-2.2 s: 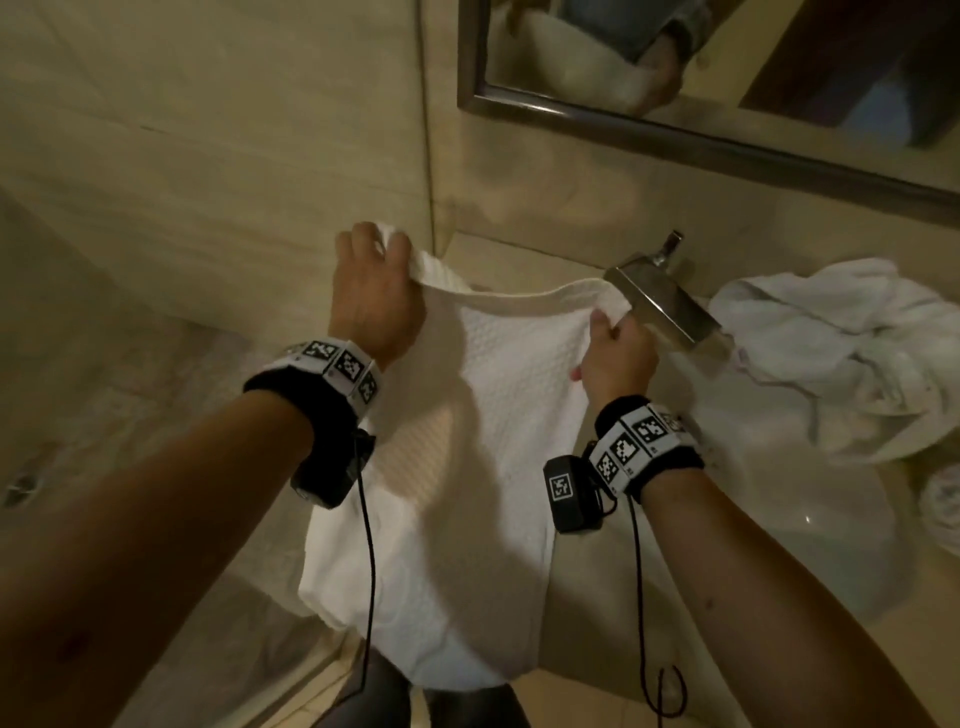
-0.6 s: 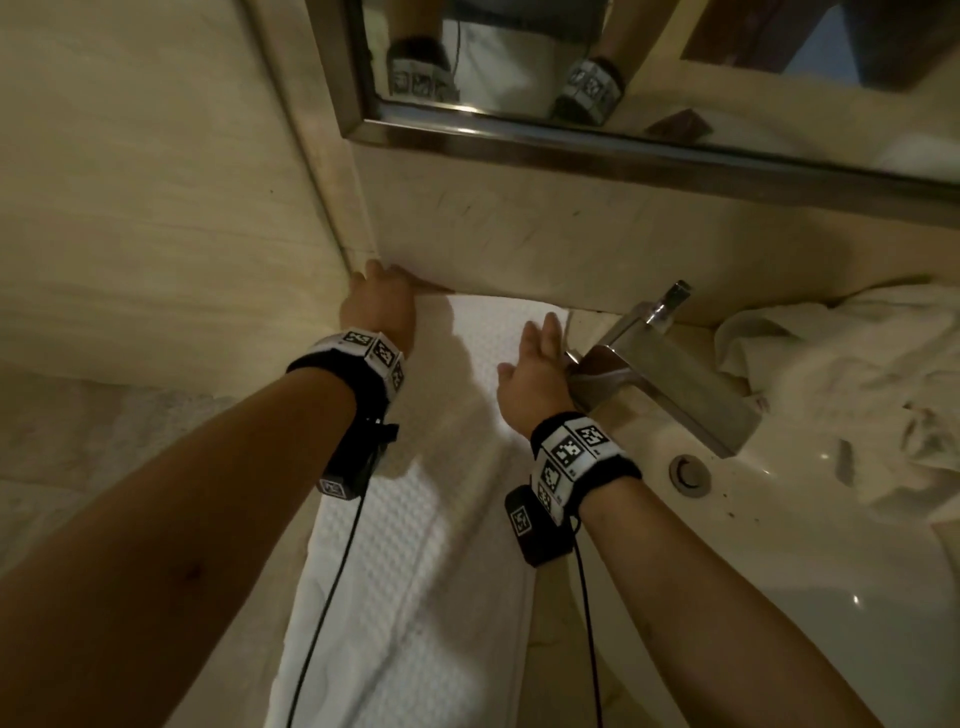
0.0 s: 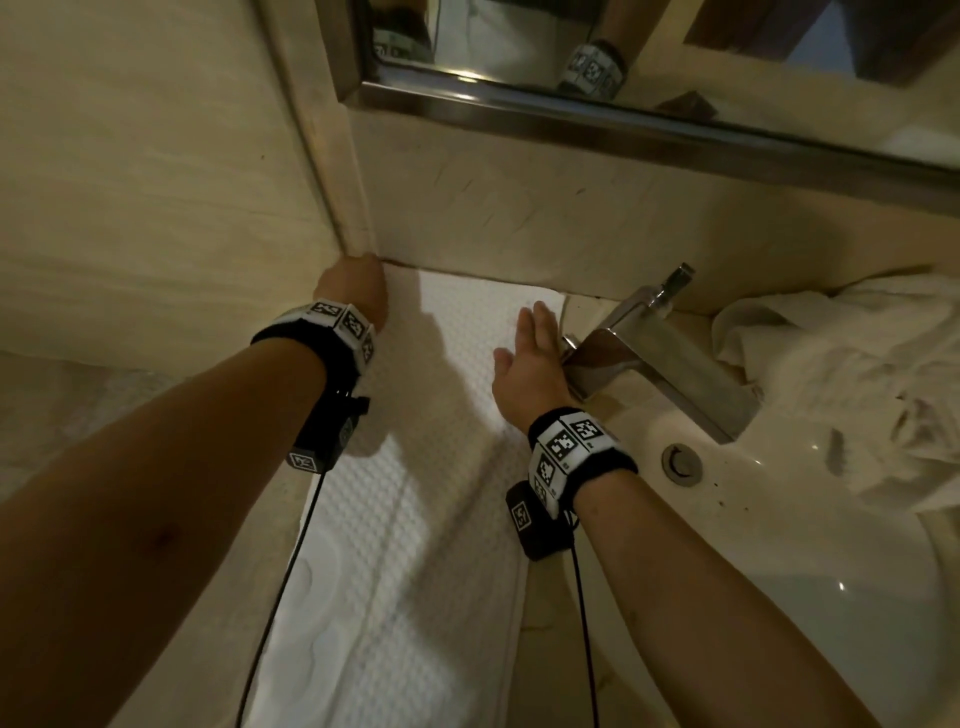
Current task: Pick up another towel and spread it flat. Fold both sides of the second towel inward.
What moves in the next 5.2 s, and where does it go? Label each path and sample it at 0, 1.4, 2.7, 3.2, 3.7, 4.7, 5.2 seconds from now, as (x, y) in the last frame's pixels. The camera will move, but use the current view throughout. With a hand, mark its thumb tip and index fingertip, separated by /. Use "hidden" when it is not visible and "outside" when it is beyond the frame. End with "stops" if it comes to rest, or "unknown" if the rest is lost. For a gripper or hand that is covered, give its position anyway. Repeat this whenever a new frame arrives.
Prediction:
white textured towel: (408, 578) (404, 640) (415, 637) (416, 604) (415, 601) (429, 566) (428, 570)
left hand: (371, 272)/(366, 271) (444, 621)/(433, 509) (469, 681)/(484, 547) (426, 465)/(440, 450) (416, 429)/(418, 432) (378, 273)/(367, 267) (360, 301)/(354, 286)
right hand: (506, 346)/(534, 310) (476, 590)/(529, 546) (528, 656)/(560, 639) (502, 451)/(513, 423) (480, 304)/(524, 277) (548, 300)/(573, 282) (537, 324)/(557, 304)

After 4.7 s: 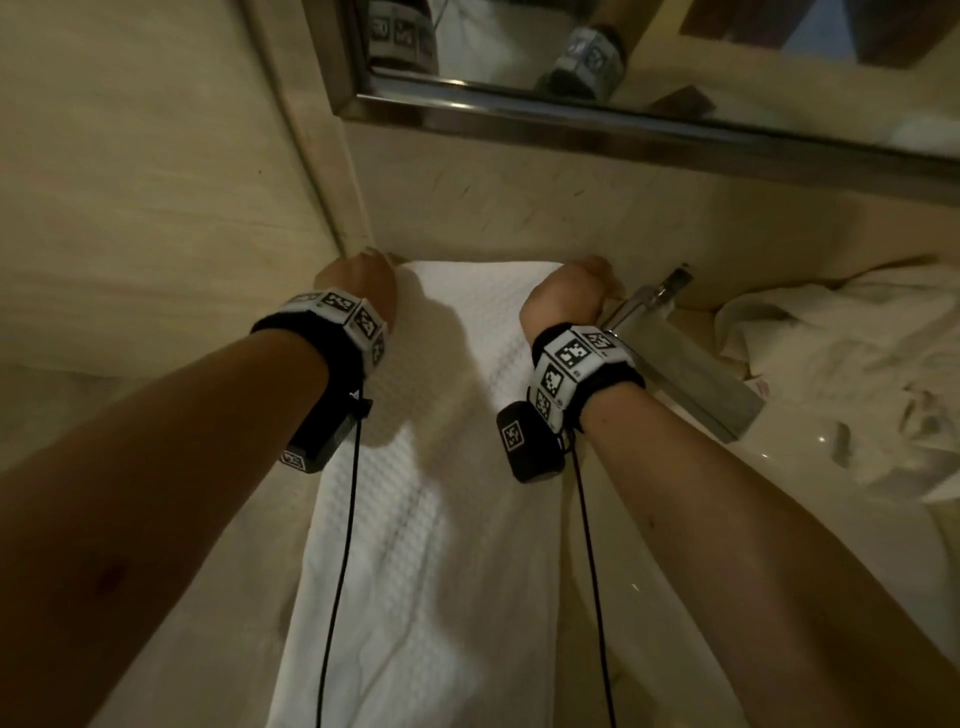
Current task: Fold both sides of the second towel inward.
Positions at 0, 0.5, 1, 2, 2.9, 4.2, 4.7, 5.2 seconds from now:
white textured towel: (438, 570) (436, 574) (430, 578) (426, 578) (415, 590) (421, 611) (418, 600) (441, 588)
left hand: (378, 280)/(367, 275) (361, 309)/(355, 294) (360, 264)/(353, 268) (377, 324)/(353, 302) unknown
right hand: (548, 301)/(573, 283) (538, 325)/(558, 305) (447, 387)/(474, 334) (370, 364)/(373, 304) (374, 348)/(383, 288) (448, 352)/(455, 331) unknown

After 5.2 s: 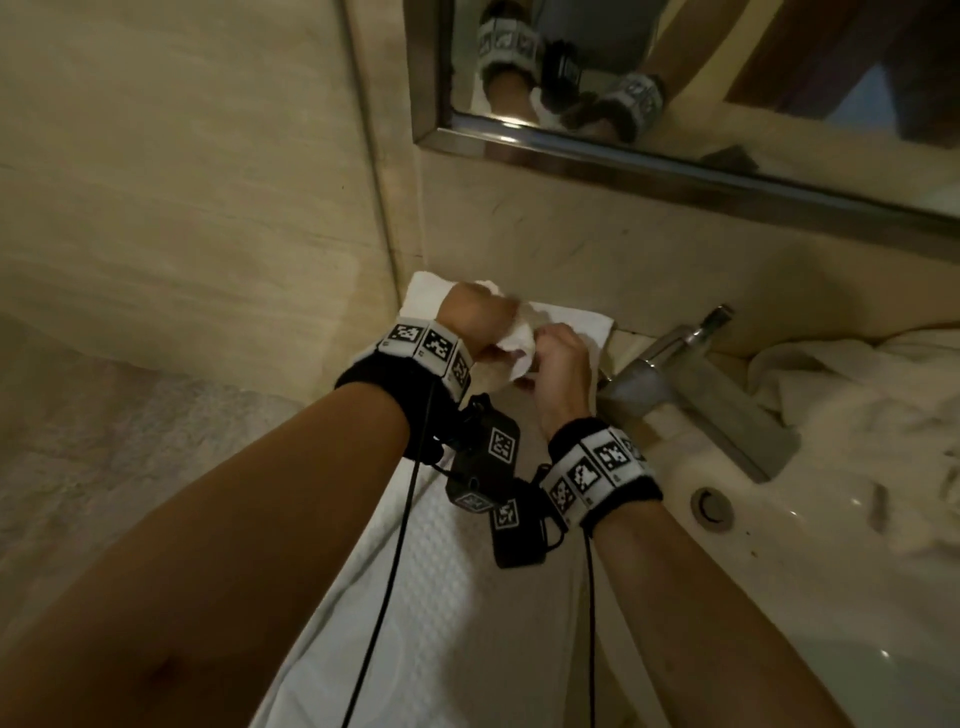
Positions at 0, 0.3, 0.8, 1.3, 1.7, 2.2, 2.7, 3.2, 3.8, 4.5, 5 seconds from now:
white textured towel: (458, 600) (454, 600) (450, 583) (452, 560) (461, 548) (462, 544) (449, 572) (440, 591) (428, 629) (412, 647) (397, 700)
left hand: (516, 304)/(510, 308) (514, 322)/(524, 316) (451, 329)/(474, 309) (441, 289)/(464, 280) (449, 281)/(452, 268) (501, 328)/(489, 308) (444, 389)/(424, 408) (358, 543)/(345, 461) (362, 599)/(306, 519) outside/(253, 663) outside
right hand: (524, 345)/(518, 337) (523, 364)/(521, 342) (572, 337)/(573, 328) (576, 337)/(585, 332) (575, 330)/(581, 332) (588, 321)/(592, 316) (533, 320)/(542, 283) (444, 496)/(448, 406) (466, 524)/(446, 450) (466, 522)/(449, 454) outside/(345, 709)

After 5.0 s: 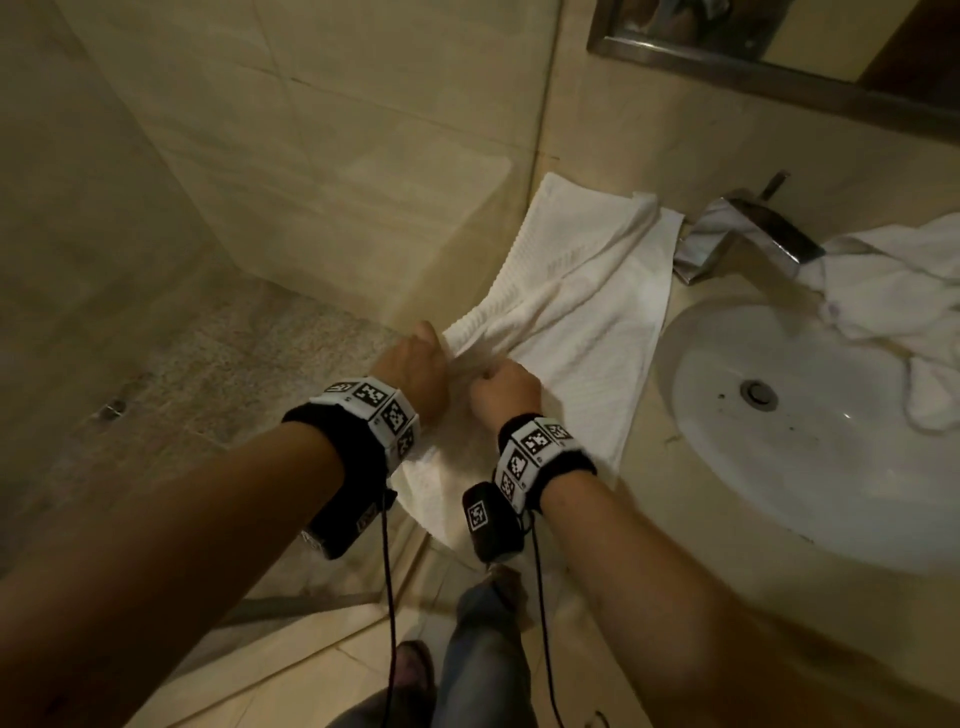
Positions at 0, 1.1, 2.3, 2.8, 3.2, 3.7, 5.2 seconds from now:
white textured towel: (533, 353) (533, 389) (525, 400) (531, 406) (530, 404) (526, 410) (546, 368)
left hand: (433, 365)/(426, 342) (448, 409)/(431, 405) (429, 407)/(416, 402) (424, 414)/(422, 401) (426, 436)/(409, 435) (422, 422)/(405, 436) (502, 330)/(508, 314)
right hand: (487, 382)/(486, 384) (562, 451)/(565, 457) (592, 456)/(597, 439) (623, 463)/(640, 464) (569, 556)/(573, 562) (589, 507)/(589, 507) (618, 362)/(633, 357)

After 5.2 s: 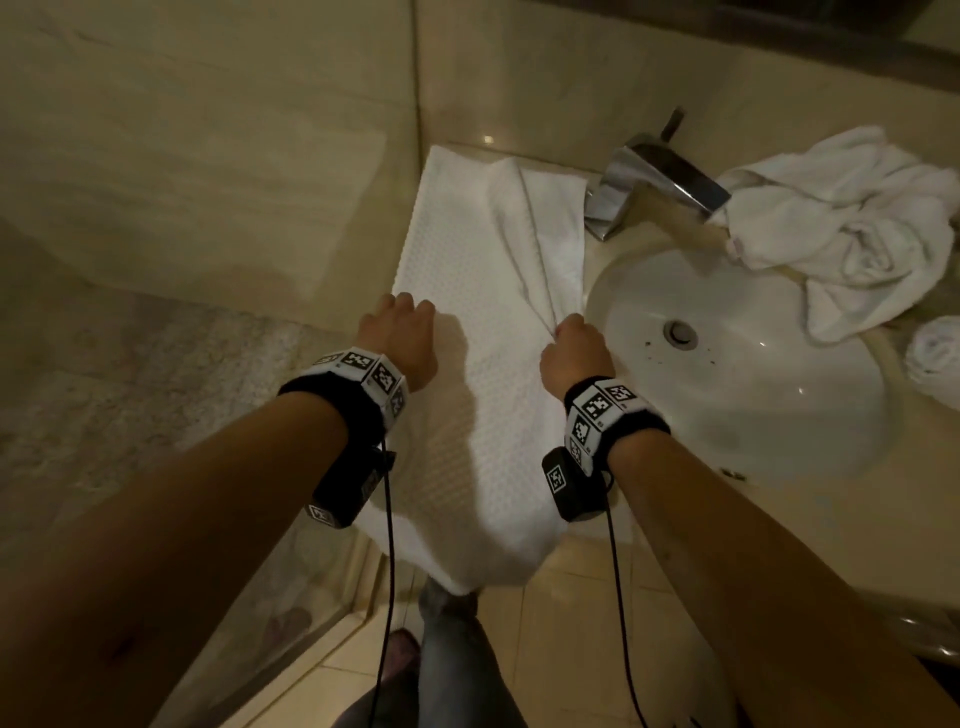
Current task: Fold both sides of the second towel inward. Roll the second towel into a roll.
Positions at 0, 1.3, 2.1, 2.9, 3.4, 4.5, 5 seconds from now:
white textured towel: (477, 368) (486, 371) (493, 346) (483, 353) (483, 367) (473, 408) (476, 394)
left hand: (421, 339)/(424, 317) (446, 163)/(443, 157) (477, 109)/(473, 117) (477, 183)/(477, 155) (480, 294)/(472, 253) (384, 546)/(342, 482) (405, 587)/(370, 535)
right hand: (550, 346)/(564, 336) (563, 194)/(567, 192) (583, 144)/(584, 152) (541, 190)/(534, 165) (505, 297)/(522, 261) (535, 556)/(576, 545) (523, 607)/(537, 585)

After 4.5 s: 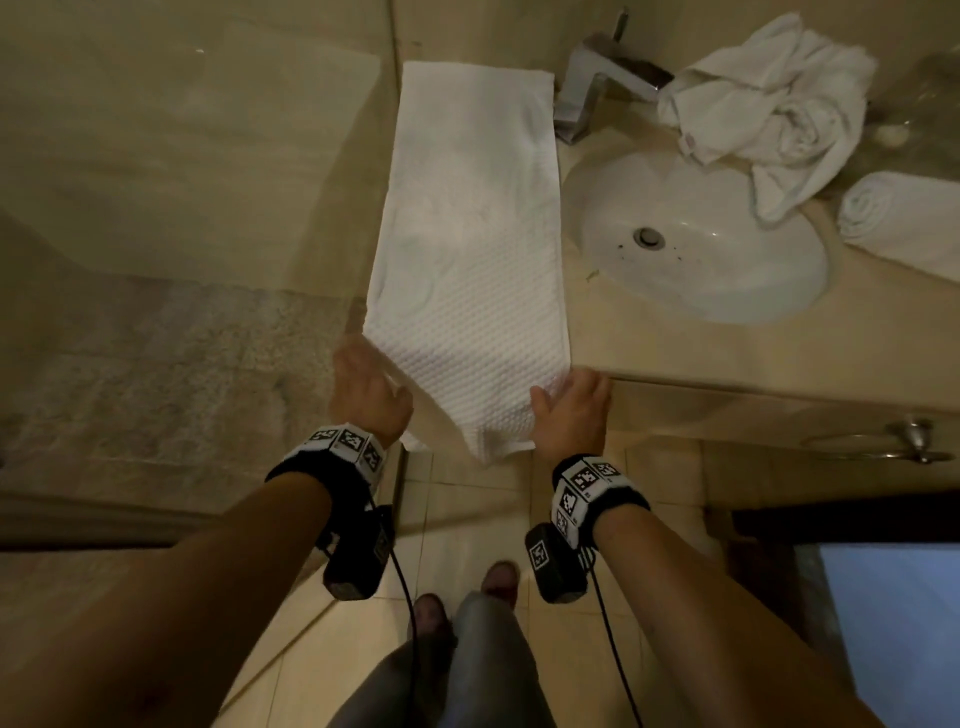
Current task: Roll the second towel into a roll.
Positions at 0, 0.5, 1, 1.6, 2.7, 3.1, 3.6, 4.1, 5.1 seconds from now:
white textured towel: (468, 263) (469, 267) (469, 284) (470, 305) (474, 299) (474, 295) (470, 287) (473, 280) (473, 275)
left hand: (402, 388)/(360, 339) (423, 437)/(387, 405) (412, 502)/(390, 493) (383, 527)/(382, 524) (399, 496)/(371, 487) (394, 515)/(395, 477) (390, 458)/(385, 463) (395, 428)/(372, 417) (380, 379)/(368, 391)
right hand: (532, 391)/(567, 380) (526, 453)/(538, 438) (540, 482)/(544, 489) (572, 515)/(550, 515) (551, 493)/(557, 479) (578, 530)/(549, 491) (548, 465)/(557, 461) (548, 433)/(562, 421) (551, 386)/(558, 410)

